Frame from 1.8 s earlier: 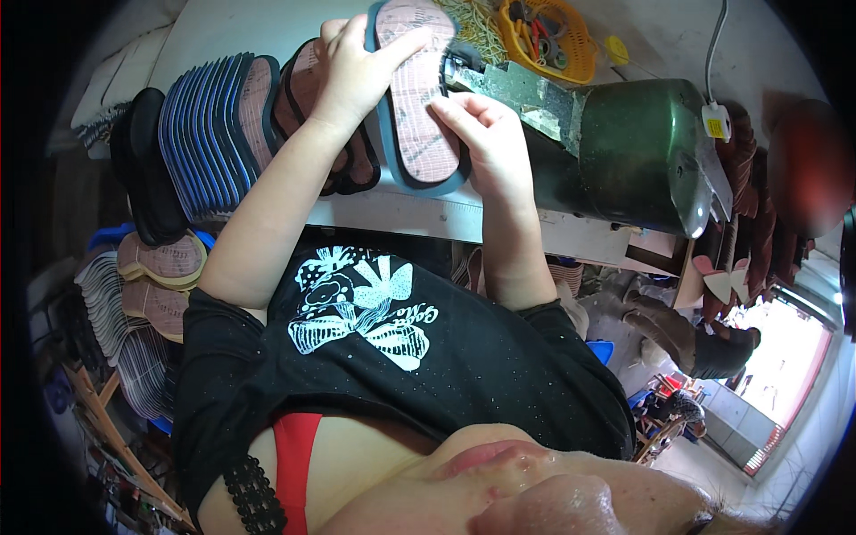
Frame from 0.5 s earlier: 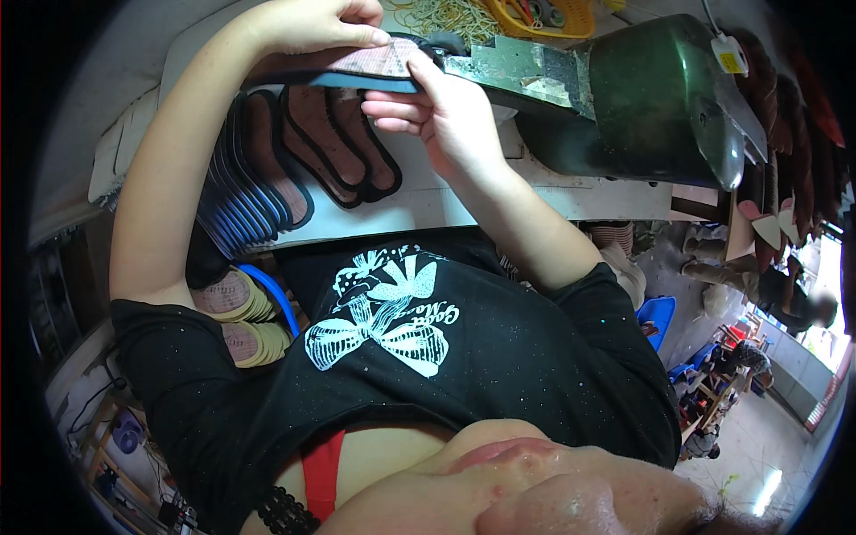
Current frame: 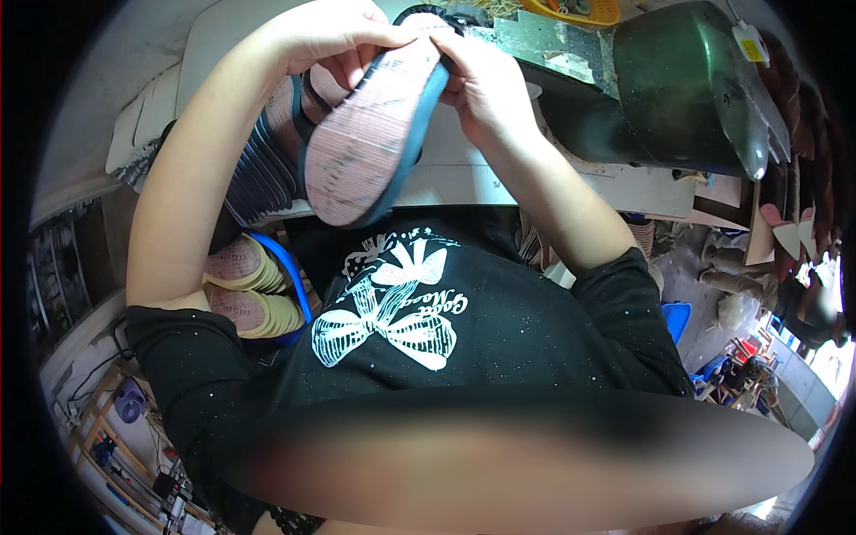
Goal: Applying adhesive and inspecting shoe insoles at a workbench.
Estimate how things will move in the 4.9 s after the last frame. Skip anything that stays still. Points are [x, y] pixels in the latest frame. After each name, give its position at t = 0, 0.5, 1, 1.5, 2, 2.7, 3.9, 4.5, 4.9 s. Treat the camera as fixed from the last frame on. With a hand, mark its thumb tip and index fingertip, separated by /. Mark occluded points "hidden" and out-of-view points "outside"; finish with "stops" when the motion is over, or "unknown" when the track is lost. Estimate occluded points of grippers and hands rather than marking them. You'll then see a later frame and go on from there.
pink insole with black edging: [379, 123] [425, 101] [418, 66] [409, 33] [398, 19] [388, 95] [343, 92] [304, 92] [304, 92]
pink insole with black edging: [285, 120] [285, 120] [285, 120] [285, 120] [285, 120] [285, 120] [285, 120] [285, 120] [260, 137]
left hand: [406, 41]/[379, 59] [416, 15]/[408, 37] [422, 19]/[419, 22] [409, 3]/[400, 2] [400, 19]/[396, 6] [414, 44]/[379, 69] [330, 17]/[320, 52] [306, 158]/[275, 131] [297, 156]/[276, 131]
right hand: [442, 37]/[426, 39] [435, 137]/[425, 136] [442, 51]/[432, 55] [410, 68]/[393, 71] [439, 38]/[419, 43] [405, 80]/[402, 77] [381, 129]/[370, 147] [327, 183]/[332, 160] [317, 172]/[326, 166]

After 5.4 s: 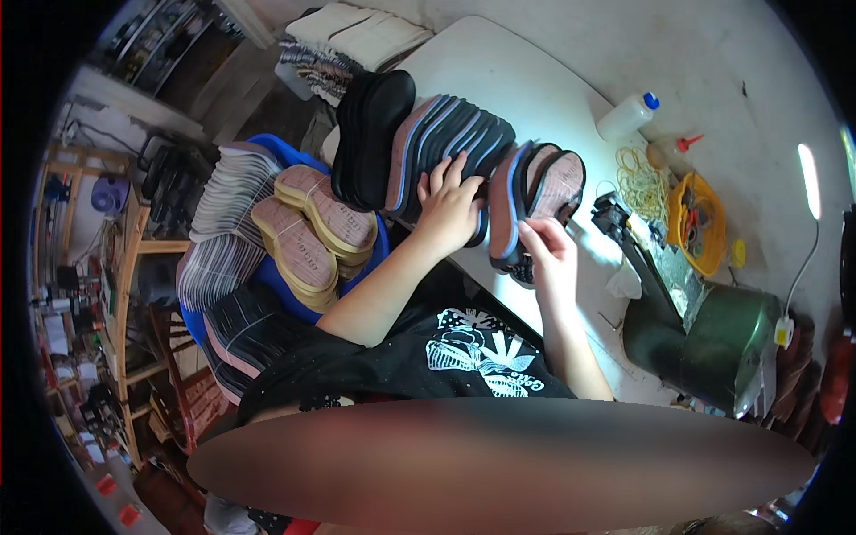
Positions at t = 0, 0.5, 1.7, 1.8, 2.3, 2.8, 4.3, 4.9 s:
pink insole with black edging: [507, 203] [517, 225] [595, 286] [602, 276] [612, 258] [636, 250] [634, 203] [594, 216]
left hand: [475, 204]/[480, 178] [503, 180]/[524, 182] [615, 280]/[610, 220] [614, 272]/[608, 211] [609, 189]/[597, 187] [633, 190]/[617, 173] [629, 208]/[617, 189] [623, 216]/[596, 203]
right hand: [523, 227]/[520, 229] [561, 297]/[563, 294] [581, 298]/[584, 270] [583, 292]/[580, 277] [619, 245]/[607, 259] [635, 264]/[620, 262] [647, 229]/[619, 215] [643, 232]/[623, 218]

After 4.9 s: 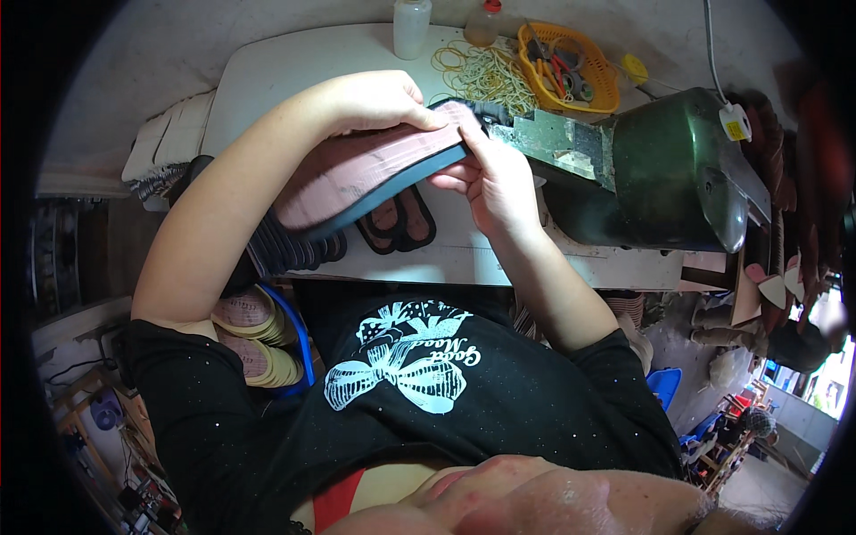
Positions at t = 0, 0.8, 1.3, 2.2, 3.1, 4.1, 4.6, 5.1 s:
pink insole with black edging: [374, 167] [453, 163] [443, 136] [425, 119] [440, 186] [406, 151] [368, 187] [332, 196]
left hand: [444, 125]/[409, 135] [461, 105]/[421, 123] [460, 100]/[451, 102] [432, 112]/[415, 101] [443, 138]/[407, 161] [403, 119]/[419, 114] [337, 147]/[365, 144] [375, 200]/[377, 187]
right hand: [474, 127]/[446, 128] [460, 180]/[448, 176] [437, 194]/[421, 196] [468, 132]/[439, 134] [455, 153]/[458, 167] [418, 211]/[417, 194] [418, 240]/[401, 197] [410, 232]/[413, 214]

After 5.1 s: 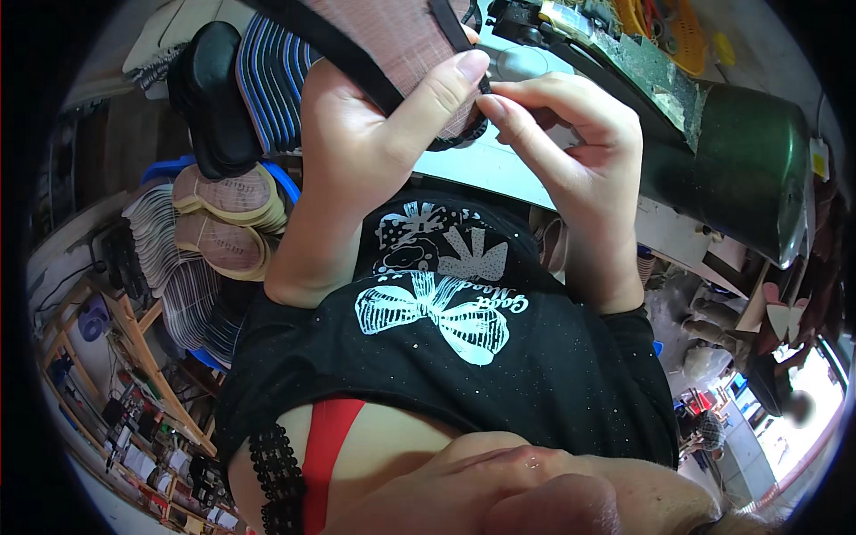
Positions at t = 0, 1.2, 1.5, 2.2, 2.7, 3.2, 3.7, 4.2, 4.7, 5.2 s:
pink insole with black edging: [395, 43] [443, 9] [515, 9] [545, 22] outside [392, 3] [434, 20] [474, 22] [551, 19] [551, 26]
left hand: [465, 56]/[466, 45] [494, 12]/[488, 10] outside outside outside outside [508, 22]/outside outside outside outside
right hand: [491, 113]/[500, 92] [503, 94]/[481, 91] [531, 70]/[507, 83] [569, 28]/[532, 26] [567, 83]/[540, 73] [553, 84]/[582, 39] [591, 82]/[586, 70] [552, 99]/[526, 94] [551, 49]/[509, 49] [565, 42]/[531, 41]

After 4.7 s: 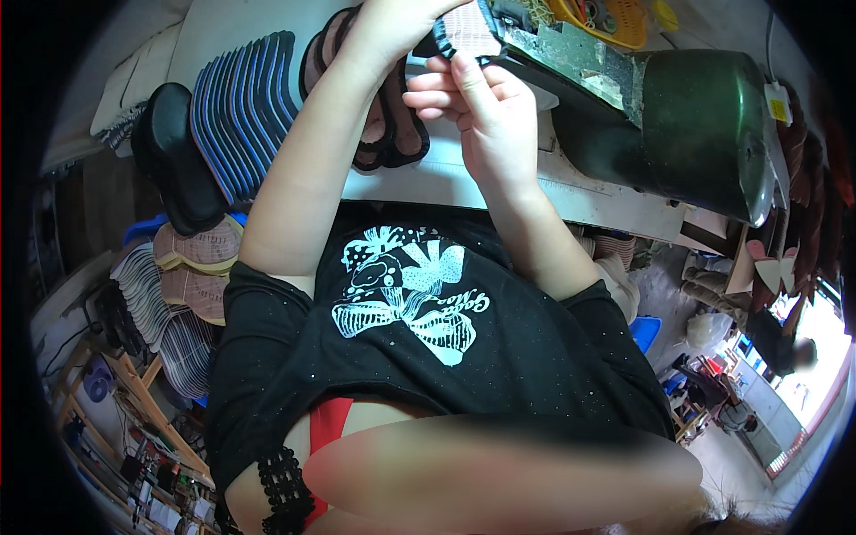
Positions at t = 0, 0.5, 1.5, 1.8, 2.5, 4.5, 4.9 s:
pink insole with black edging: [463, 27] [466, 34] [363, 50] [205, 144] [185, 220] [171, 278] [191, 316]
white glue bottle with blue cap: hidden hidden hidden hidden [171, 110] outside [279, 263]
left hand: outside outside [293, 19]/[346, 22] [303, 119]/[324, 114] [235, 221]/[245, 196] [200, 245]/[165, 231] [232, 327]/[185, 259]
right hand: [465, 58]/[427, 67] [481, 46]/[449, 53] [461, 75]/[487, 55] [386, 110]/[396, 83] [300, 162]/[311, 145] outside [200, 361]/[259, 205]

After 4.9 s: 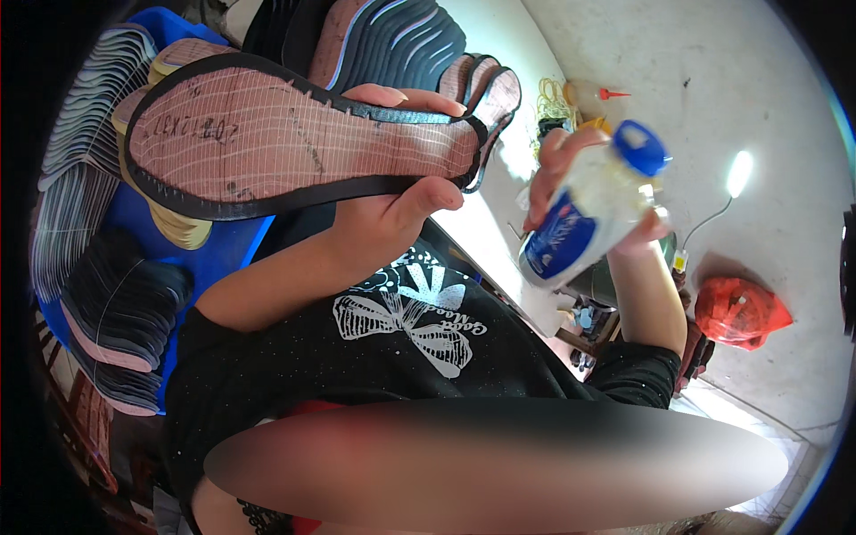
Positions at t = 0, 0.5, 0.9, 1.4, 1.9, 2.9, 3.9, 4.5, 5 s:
pink insole with black edging: [301, 140] [324, 166] [331, 160] [333, 153] [338, 142] [370, 78] [329, 95] [376, 136] [403, 178]
white glue bottle with blue cap: [593, 207] [561, 185] [561, 181] [561, 178] [564, 179] [577, 129] hidden [587, 80] [587, 80]
left hand: [459, 205]/[401, 90] [509, 242]/[496, 179] [510, 232]/[485, 137] [523, 233]/[506, 174] [528, 233]/[505, 180] [535, 151]/[501, 69] [442, 141]/[389, 59] [505, 200]/[463, 104] [518, 232]/[487, 138]
right hand: [671, 229]/[549, 158] [543, 223]/[543, 153] [539, 221]/[547, 175] [549, 217]/[548, 167] [547, 218]/[553, 172] [566, 151]/[570, 83] [563, 44]/[560, 62] [516, 209]/[517, 158] [535, 218]/[544, 178]

